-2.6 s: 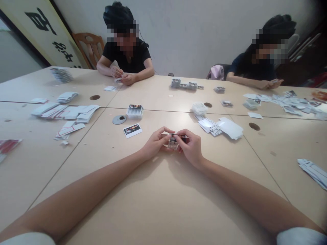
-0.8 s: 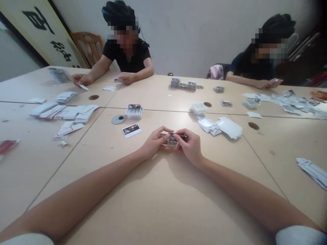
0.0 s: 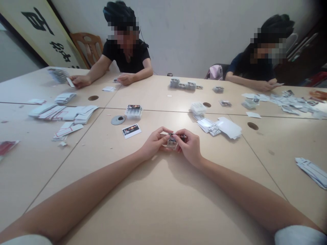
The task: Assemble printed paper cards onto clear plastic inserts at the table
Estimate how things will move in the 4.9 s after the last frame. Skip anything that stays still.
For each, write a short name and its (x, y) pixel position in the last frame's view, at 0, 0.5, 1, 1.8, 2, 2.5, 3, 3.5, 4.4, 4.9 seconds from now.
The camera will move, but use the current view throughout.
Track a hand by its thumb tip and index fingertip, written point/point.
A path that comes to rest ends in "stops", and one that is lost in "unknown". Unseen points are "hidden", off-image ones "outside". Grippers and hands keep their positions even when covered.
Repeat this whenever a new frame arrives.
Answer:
right hand: (174, 135)/(175, 137) (174, 135)/(175, 138) (174, 136)/(175, 138) (175, 134)/(174, 138) (176, 133)/(175, 138) (177, 132)/(175, 138) (176, 134)/(181, 134) (177, 133)/(182, 134) (179, 130)/(182, 135) (179, 130)/(183, 136)

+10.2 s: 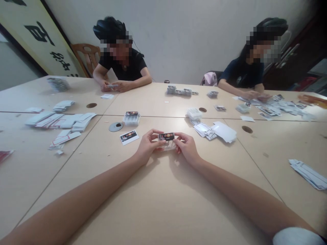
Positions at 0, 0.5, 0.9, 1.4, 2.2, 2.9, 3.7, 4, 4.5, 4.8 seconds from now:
clear plastic case with black printed label: (167, 141) (167, 140) (162, 131) (123, 114) (128, 115) stops
clear plastic case: (193, 112) (193, 112) (193, 112) (193, 112) (193, 112) (193, 112) (193, 112) (190, 114) (188, 115) (180, 118)
left hand: (168, 141)/(163, 135) (165, 140)/(163, 132) (159, 132)/(158, 122) (118, 112)/(115, 108) (131, 119)/(123, 109) (119, 112)/(117, 104) (126, 141)/(124, 134) (125, 141)/(124, 131) (124, 143)/(128, 135) (123, 141)/(127, 136)
right hand: (174, 140)/(171, 135) (176, 140)/(172, 134) (176, 140)/(174, 133) (174, 141)/(174, 137) (174, 142)/(173, 138) (173, 142)/(172, 140) (192, 126)/(192, 118) (189, 120)/(195, 109) (191, 118)/(188, 116) (183, 119)/(179, 116)

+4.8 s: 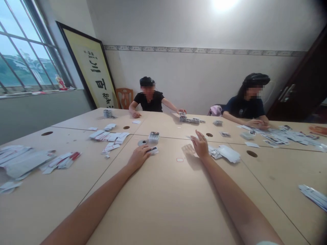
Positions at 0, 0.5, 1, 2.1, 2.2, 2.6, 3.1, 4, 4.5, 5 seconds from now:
clear plastic case: (191, 138) (173, 151) hidden (175, 145) stops
black printed label card: (153, 149) (155, 149) (174, 149) (178, 150) (177, 150) (177, 152) (177, 156) stops
left hand: (150, 152)/(152, 149) (154, 151)/(155, 147) (174, 153)/(171, 148) (176, 157)/(176, 148) (176, 157)/(176, 148) (176, 156)/(178, 150) (176, 156)/(179, 156) (179, 160)/(179, 157) (165, 146)/(168, 145) (143, 138)/(138, 132)
right hand: (193, 139)/(191, 137) (175, 157)/(170, 154) (179, 156)/(177, 154) (180, 154)/(175, 156) (179, 154)/(174, 156) (179, 153)/(175, 156) (178, 153)/(179, 156) (181, 154)/(182, 155) stops

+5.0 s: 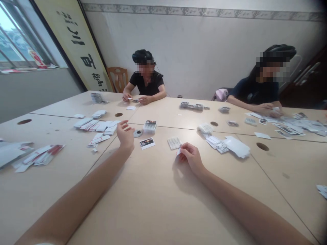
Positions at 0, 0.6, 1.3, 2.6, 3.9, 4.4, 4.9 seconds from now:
black printed label card: (179, 151) (178, 143) (176, 152) stops
left hand: (135, 129)/(128, 122) (178, 152)/(178, 149) (177, 152)/(178, 155) (177, 152)/(175, 157) (177, 151)/(174, 153) stops
right hand: (180, 150)/(182, 151) (180, 146)/(182, 147) (176, 150)/(179, 152) (175, 154)/(177, 156) (176, 154)/(177, 156) (177, 154)/(178, 156) (180, 152)/(181, 153)

